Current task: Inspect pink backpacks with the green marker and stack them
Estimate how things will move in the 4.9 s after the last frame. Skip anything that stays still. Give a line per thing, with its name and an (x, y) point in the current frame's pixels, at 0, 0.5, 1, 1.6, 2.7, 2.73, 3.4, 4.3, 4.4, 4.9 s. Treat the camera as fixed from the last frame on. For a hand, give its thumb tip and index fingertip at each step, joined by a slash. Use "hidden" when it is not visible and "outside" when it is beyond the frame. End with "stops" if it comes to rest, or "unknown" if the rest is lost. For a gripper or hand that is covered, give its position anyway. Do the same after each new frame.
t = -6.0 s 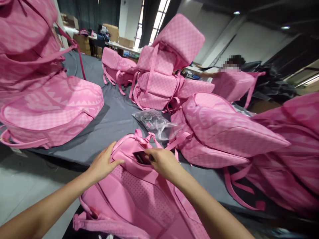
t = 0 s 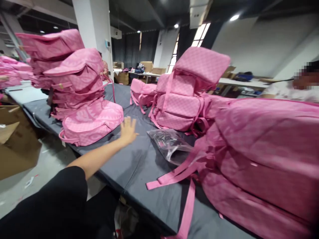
pink backpack: (94, 123) (96, 121) (115, 183) (113, 176) (123, 170) (123, 170) (122, 162) (119, 157) stops
green marker: hidden hidden (121, 199) (118, 179) (134, 203) (134, 204) (147, 199) (151, 183) (151, 180) (149, 180)
left hand: (139, 134)/(136, 120) (108, 123)/(106, 123) (86, 162)/(87, 158) (111, 184)/(121, 179) (145, 154)/(142, 148) (143, 157)/(141, 150) (138, 167)/(136, 162) (137, 163)/(135, 165) stops

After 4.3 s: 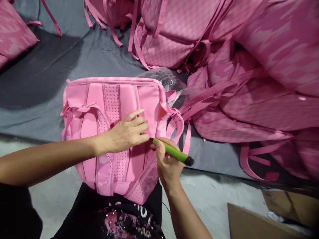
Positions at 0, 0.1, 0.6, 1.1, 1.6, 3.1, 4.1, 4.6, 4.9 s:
pink backpack: (116, 136) (112, 135) (114, 136) (112, 151) outside (152, 182) (150, 174) (148, 173) (148, 172)
green marker: (172, 151) (170, 148) (170, 150) (160, 167) (188, 228) (169, 181) (161, 164) (157, 164) (155, 163)
left hand: (145, 133)/(141, 135) (144, 133)/(141, 135) (144, 132)/(141, 135) (137, 131)/(135, 122) (154, 191)/(146, 178) (142, 146)/(174, 127) (145, 139)/(166, 116) (142, 136)/(165, 119) (141, 135)/(165, 120)
right hand: (156, 141)/(155, 139) (154, 141)/(153, 140) (156, 141)/(154, 140) (151, 159)/(150, 150) (175, 202)/(175, 205) (159, 178)/(155, 163) (151, 161)/(146, 153) (148, 157)/(146, 152) (147, 157)/(145, 154)

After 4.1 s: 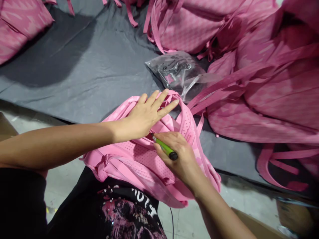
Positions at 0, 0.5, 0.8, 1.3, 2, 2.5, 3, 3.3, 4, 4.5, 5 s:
pink backpack: (152, 156) (150, 155) (151, 154) (152, 156) (165, 169) (170, 173) (173, 175) (169, 170) (160, 165) (159, 163) (150, 161)
green marker: (165, 147) (161, 147) (159, 146) (158, 147) (154, 152) (154, 157) (155, 153) (155, 149) (141, 138) (141, 137) (229, 141)
left hand: (151, 123)/(177, 99) (149, 121)/(176, 103) (147, 119)/(175, 104) (145, 114)/(175, 104) (134, 134)/(162, 98) (129, 134)/(159, 101) (129, 124)/(160, 103) (125, 123)/(155, 99) (127, 118)/(153, 98) (128, 117)/(152, 98) (124, 117)/(152, 98)
right hand: (155, 143)/(151, 136) (152, 139)/(151, 135) (150, 139)/(149, 136) (149, 138)/(148, 134) (147, 147)/(144, 144) (148, 151)/(143, 147) (149, 148)/(146, 143) (147, 145)/(146, 139) (134, 136)/(132, 130) (135, 136)/(134, 130) (209, 121)/(194, 115)

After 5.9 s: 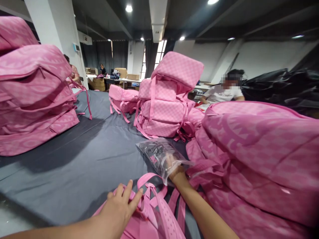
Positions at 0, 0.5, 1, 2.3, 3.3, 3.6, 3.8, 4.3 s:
pink backpack: (145, 219) (143, 228) (142, 232) hidden outside outside outside outside
left hand: (120, 217)/(141, 191) (122, 207)/(141, 192) (109, 231)/(141, 190) outside outside/(97, 211) outside/(98, 212) outside/(99, 211) outside/(98, 213)

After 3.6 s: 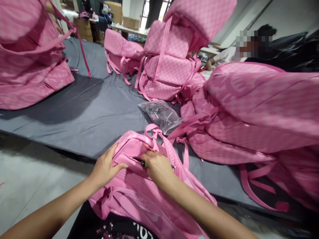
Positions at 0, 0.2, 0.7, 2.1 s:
pink backpack: (149, 188) (148, 188) (143, 191) hidden
green marker: (145, 163) (141, 164) (130, 159) hidden
right hand: (146, 161)/(143, 163) (143, 163)/(142, 166) (131, 159)/(131, 158) unknown

